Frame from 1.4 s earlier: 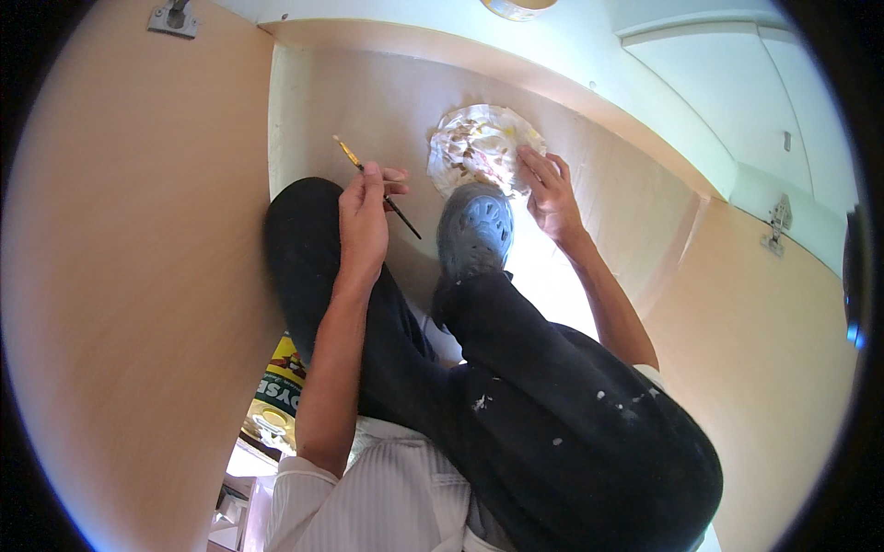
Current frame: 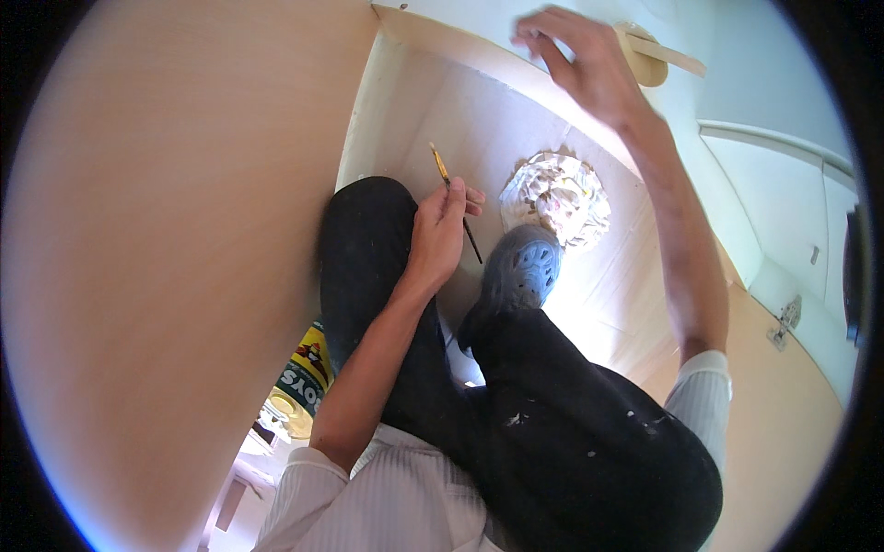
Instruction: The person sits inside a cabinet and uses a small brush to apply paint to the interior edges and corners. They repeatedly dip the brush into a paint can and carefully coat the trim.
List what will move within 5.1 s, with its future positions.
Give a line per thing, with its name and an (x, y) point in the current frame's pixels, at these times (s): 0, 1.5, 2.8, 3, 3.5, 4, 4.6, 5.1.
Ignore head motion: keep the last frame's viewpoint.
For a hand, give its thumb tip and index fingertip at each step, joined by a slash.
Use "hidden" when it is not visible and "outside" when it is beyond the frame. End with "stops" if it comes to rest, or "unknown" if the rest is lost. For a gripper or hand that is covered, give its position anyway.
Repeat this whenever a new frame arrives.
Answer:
right hand: (538, 46)/(528, 37) (522, 22)/(496, 19) (465, 25)/(425, 1) (453, 14)/outside (470, 18)/outside (480, 25)/(443, 2) (494, 31)/(455, 8) (494, 44)/(459, 16)

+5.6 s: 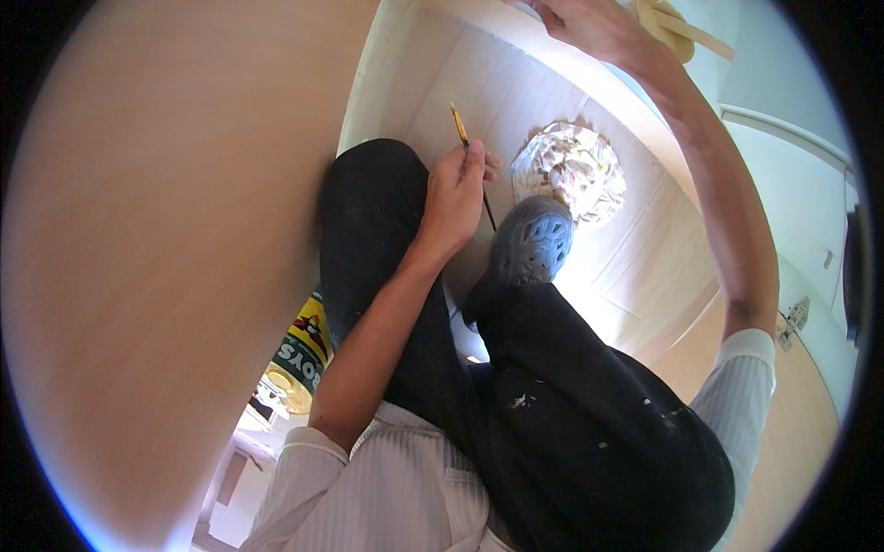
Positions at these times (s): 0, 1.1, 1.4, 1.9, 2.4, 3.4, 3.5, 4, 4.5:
right hand: (519, 7)/outside (512, 5)/outside (521, 5)/outside outside outside outside outside (544, 4)/outside (541, 6)/outside

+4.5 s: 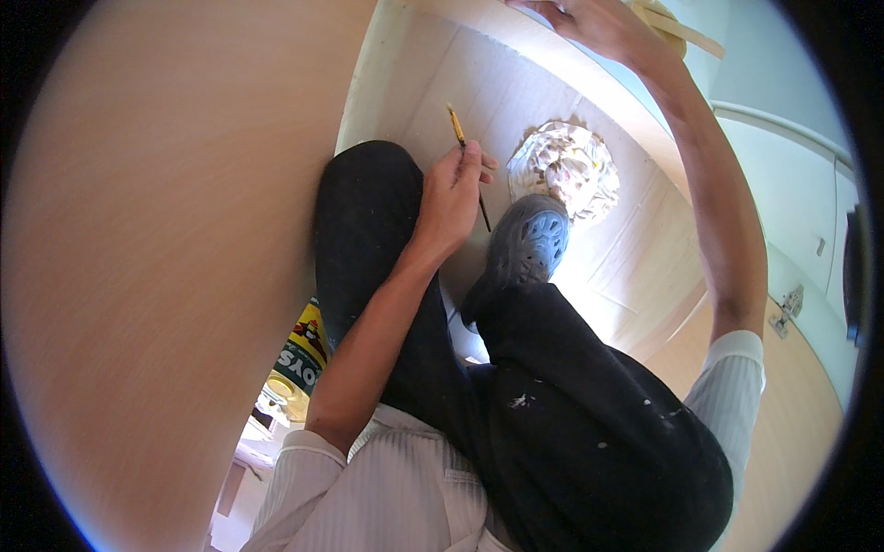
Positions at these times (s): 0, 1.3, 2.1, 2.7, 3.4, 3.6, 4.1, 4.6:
small paintbrush with black handle and yellow tip: (468, 167) (469, 171) (489, 147) (440, 83) (376, 17) (379, 15) stops
left hand: (473, 143)/(494, 166) (473, 146)/(492, 171) (480, 116)/(510, 141) (444, 59)/(472, 72) (389, 4)/(390, 25) outside/(398, 25) (391, 1)/(390, 20) (394, 3)/(390, 19)
right hand: (538, 8)/(518, 0) outside (549, 181)/(554, 157) (493, 177)/(499, 136) (502, 204)/(498, 191) stops

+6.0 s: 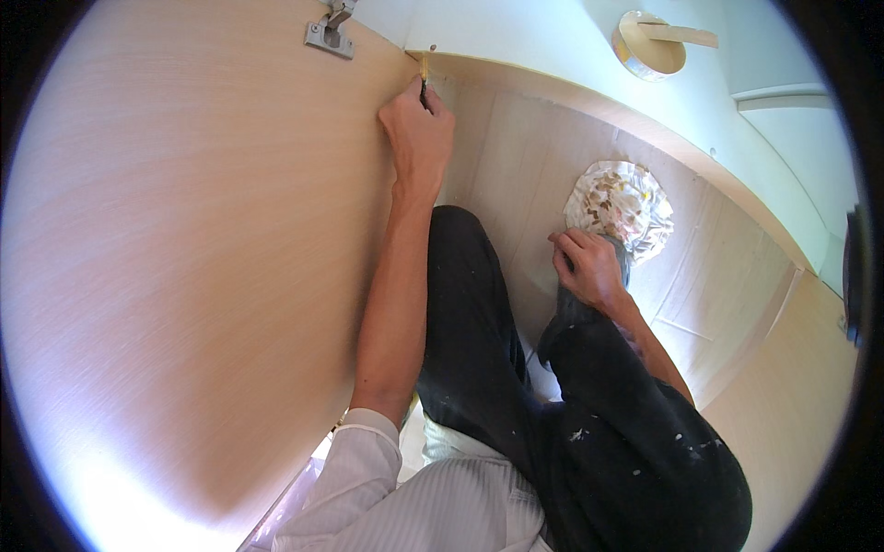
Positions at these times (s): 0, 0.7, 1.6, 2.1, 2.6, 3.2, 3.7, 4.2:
small paintbrush with black handle and yellow tip: (424, 102) (426, 103) (530, 37) (522, 182) (431, 110) (432, 105) stops
left hand: (433, 87)/(432, 95) (435, 87)/(433, 94) (477, 97)/(495, 94) (482, 125)/(509, 128) (433, 81)/(435, 79) (432, 77)/(440, 75) (434, 71)/(440, 68) (435, 71)/(439, 66)
right hand: (560, 253)/(556, 240) (560, 253)/(556, 239) (500, 28)/(485, 23) (507, 167)/(501, 144) (564, 254)/(559, 238) stops

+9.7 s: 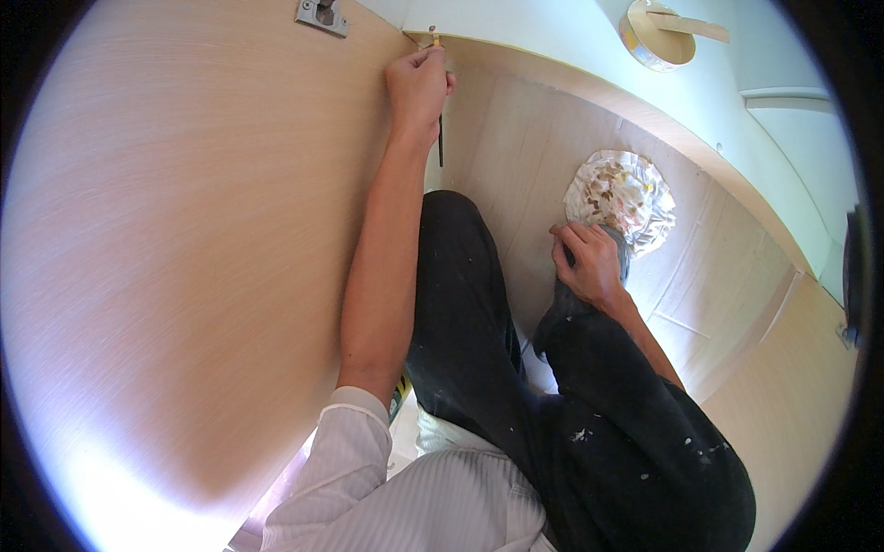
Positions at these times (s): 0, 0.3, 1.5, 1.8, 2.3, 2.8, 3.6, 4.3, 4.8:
small paintbrush with black handle and yellow tip: (439, 99) (439, 101) (440, 97) (440, 98) (442, 101) (444, 101) (455, 101) (465, 106) (466, 105)
left hand: (443, 48)/(450, 51) (441, 48)/(451, 53) (446, 45)/(450, 48) (445, 44)/(447, 48) (451, 47)/(450, 49) (454, 46)/(452, 50) (463, 48)/(462, 51) (473, 52)/(470, 54) (473, 50)/(474, 55)

